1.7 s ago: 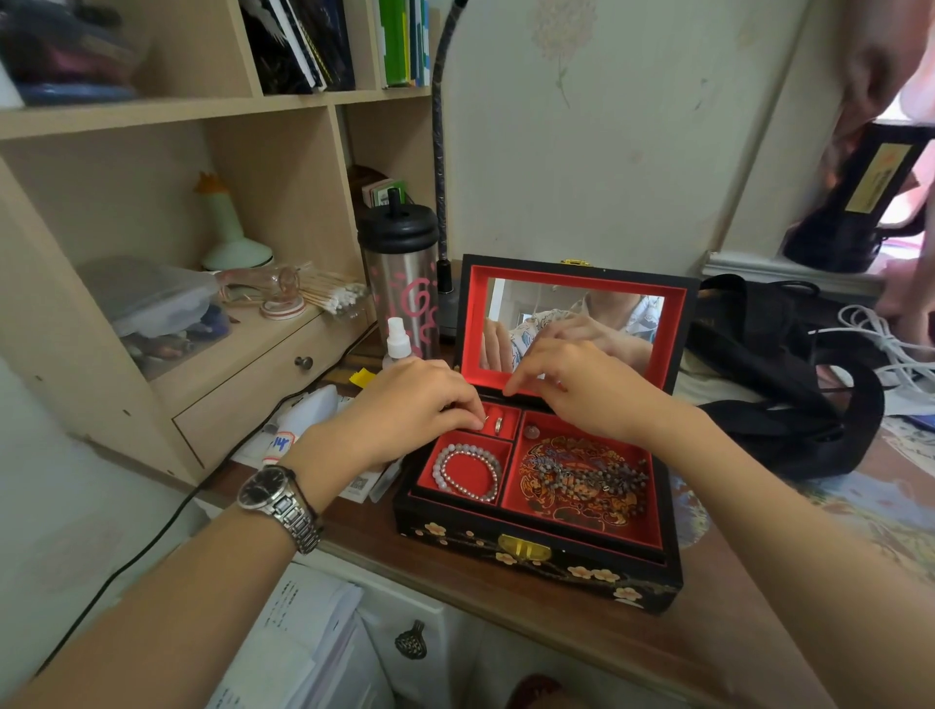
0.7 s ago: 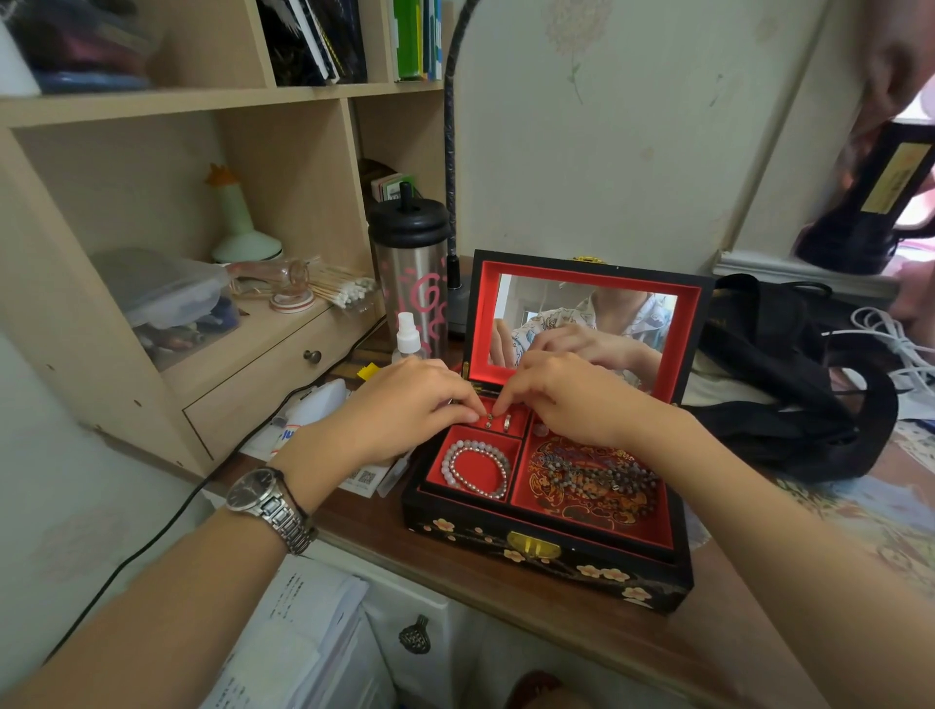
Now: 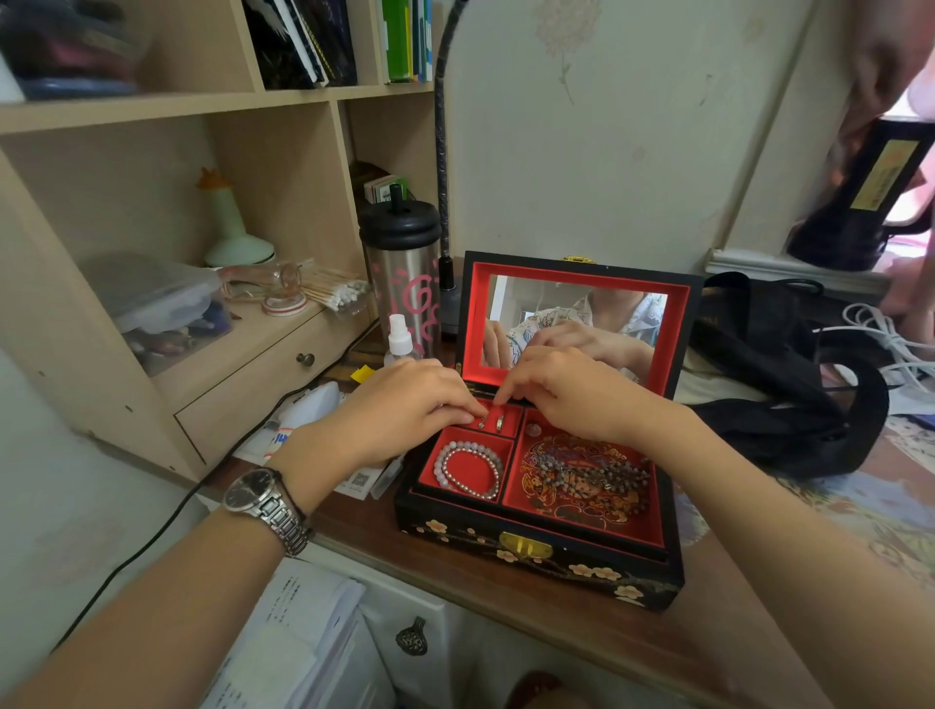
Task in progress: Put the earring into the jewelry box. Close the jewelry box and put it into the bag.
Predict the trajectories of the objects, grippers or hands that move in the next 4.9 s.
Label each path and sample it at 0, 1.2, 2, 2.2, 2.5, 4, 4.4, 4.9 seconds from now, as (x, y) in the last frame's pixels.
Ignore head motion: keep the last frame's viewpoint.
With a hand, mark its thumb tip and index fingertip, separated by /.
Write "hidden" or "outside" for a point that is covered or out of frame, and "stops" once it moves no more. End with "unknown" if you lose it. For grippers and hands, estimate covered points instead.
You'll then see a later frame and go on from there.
black floral jewelry box: (544, 472) (547, 461) (549, 457) (558, 469) (557, 493) (547, 509) stops
left hand: (474, 415)/(489, 406) (497, 299)/(547, 243) (506, 316)/(549, 230) (518, 310)/(545, 251) (506, 332)/(521, 313) (547, 513)/(518, 472) (537, 584)/(517, 467) (538, 568)/(514, 467)
right hand: (518, 391)/(491, 403) (660, 347)/(632, 284) (666, 346)/(640, 242) (661, 333)/(627, 264) (663, 355)/(622, 333) (616, 562)/(570, 479) stops

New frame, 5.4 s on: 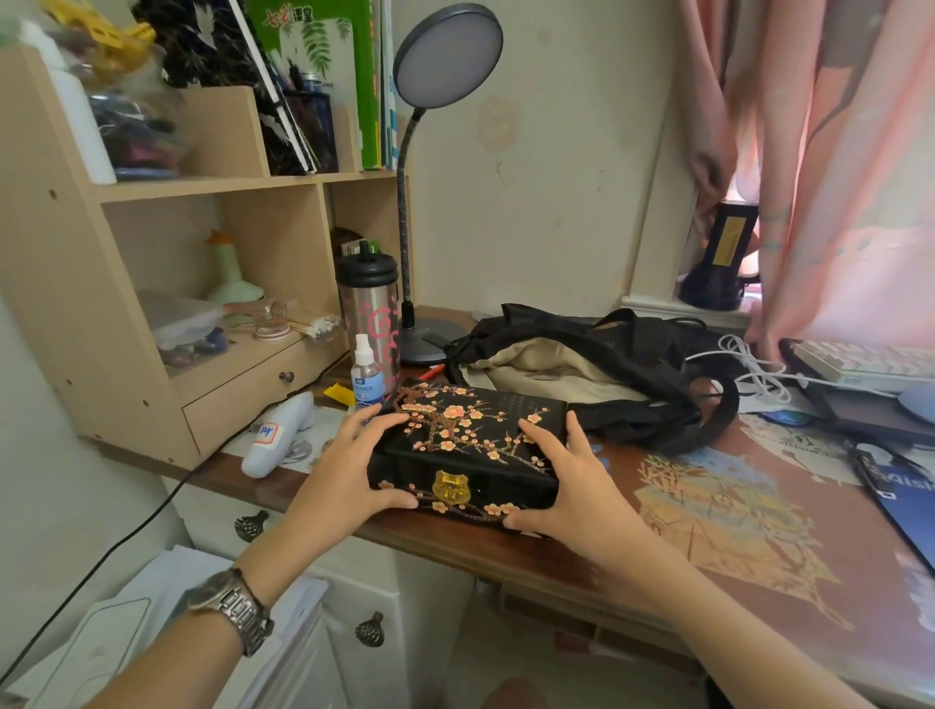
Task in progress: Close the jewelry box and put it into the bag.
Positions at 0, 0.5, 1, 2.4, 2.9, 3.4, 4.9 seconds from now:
black floral jewelry box: (467, 453) (514, 455) (622, 463) (614, 460) (618, 457) (618, 453) (602, 445)
black bag with beige lining: (577, 373) (577, 373) (577, 373) (605, 359) (595, 357) (592, 351) (592, 348)
left hand: (419, 499)/(408, 412) (463, 506)/(451, 415) (567, 506)/(556, 415) (560, 357)/(581, 340) (529, 327)/(579, 312) (564, 338)/(578, 301) (575, 327)/(582, 288)
right hand: (506, 521)/(518, 416) (559, 528)/(566, 422) (666, 540)/(674, 432) (677, 459)/(692, 418) (686, 467)/(689, 418) (684, 468)/(694, 409) (676, 448)/(683, 392)

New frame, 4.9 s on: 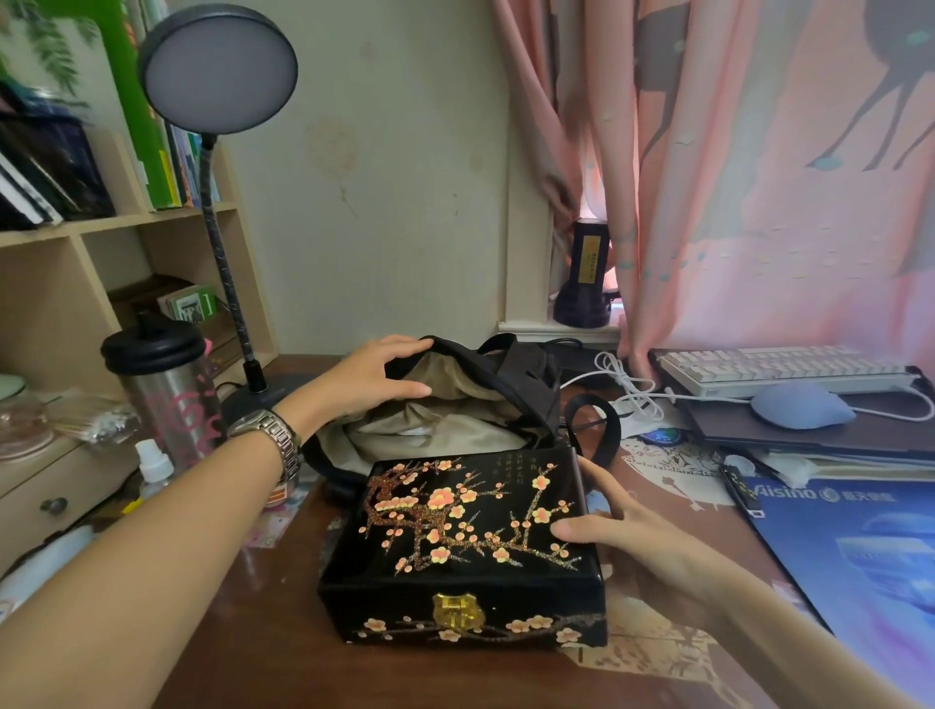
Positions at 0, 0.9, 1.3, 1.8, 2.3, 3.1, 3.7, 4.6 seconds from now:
black floral jewelry box: (467, 544) (449, 466) (439, 426) (425, 407) (425, 422) (410, 413) (416, 404) (419, 404)
black bag with beige lining: (453, 409) (464, 380) (447, 395) (439, 395) (437, 408) (432, 418) (432, 415) (429, 409)
left hand: (432, 385)/(438, 336) (426, 364)/(434, 316) (423, 352)/(432, 305) (423, 343)/(434, 296) (421, 354)/(431, 310) (413, 366)/(427, 323) (417, 372)/(430, 321) (406, 391)/(421, 337)
right hand: (545, 544)/(553, 453) (521, 485)/(561, 416) (468, 425)/(543, 392) (432, 390)/(521, 382) (424, 414)/(508, 394) (445, 442)/(453, 374) (419, 494)/(419, 441) (446, 469)/(454, 423)

